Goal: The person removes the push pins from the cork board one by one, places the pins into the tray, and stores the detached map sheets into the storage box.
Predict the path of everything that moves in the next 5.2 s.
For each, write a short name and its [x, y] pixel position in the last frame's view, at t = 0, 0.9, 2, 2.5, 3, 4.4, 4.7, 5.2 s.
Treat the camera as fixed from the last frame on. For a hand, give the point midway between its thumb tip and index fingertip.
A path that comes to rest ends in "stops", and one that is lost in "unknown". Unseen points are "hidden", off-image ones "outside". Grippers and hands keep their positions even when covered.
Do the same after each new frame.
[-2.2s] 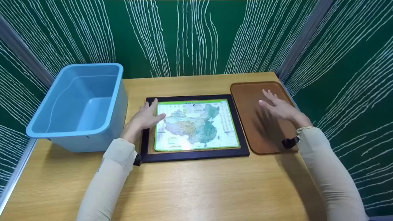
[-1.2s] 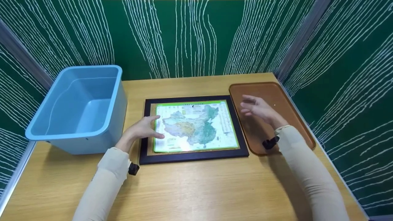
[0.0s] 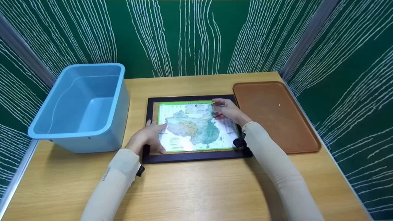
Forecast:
right hand: [220, 103] [206, 101] [203, 105] stops

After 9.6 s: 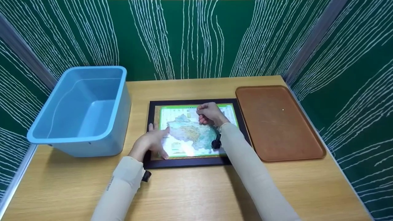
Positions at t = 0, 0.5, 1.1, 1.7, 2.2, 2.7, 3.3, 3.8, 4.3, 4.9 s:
small metal push pin: [198, 109] [198, 109] [197, 111] [198, 111] [204, 109] [225, 107] [259, 100] [274, 111] [273, 111] [270, 112]
right hand: [204, 110] [204, 110] [204, 110] [205, 111] [211, 108] [232, 105] [267, 97] [283, 105] [281, 107] [278, 109]

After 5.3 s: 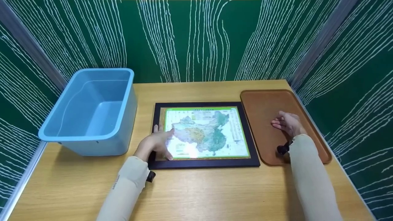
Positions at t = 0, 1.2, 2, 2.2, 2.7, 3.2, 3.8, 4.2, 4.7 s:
right hand: [285, 114] [285, 115] [283, 114] [283, 114] [282, 113] [282, 112] [264, 113] [254, 119] [251, 122]

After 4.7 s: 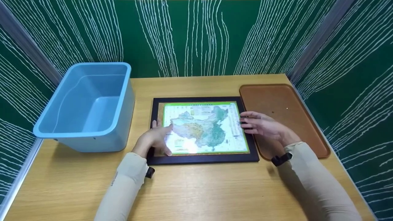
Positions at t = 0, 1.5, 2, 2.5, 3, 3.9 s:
right hand: [250, 117] [252, 111] [252, 110] [241, 118] stops

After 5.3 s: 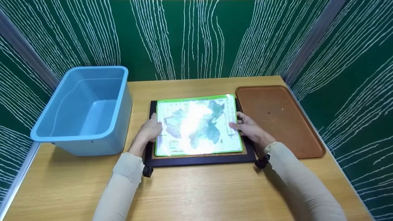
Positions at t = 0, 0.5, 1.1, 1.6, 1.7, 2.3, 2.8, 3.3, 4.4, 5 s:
green-bordered map sheet: [197, 125] [197, 129] [197, 129] [198, 131] [197, 131] [198, 131] [198, 131] [197, 130] [195, 116] [191, 107]
left hand: [165, 116] [170, 121] [167, 122] [167, 122] [167, 122] [168, 122] [169, 122] [170, 123] [164, 107] [159, 100]
right hand: [237, 119] [236, 120] [236, 121] [239, 120] [238, 119] [238, 119] [239, 119] [241, 119] [243, 108] [242, 100]

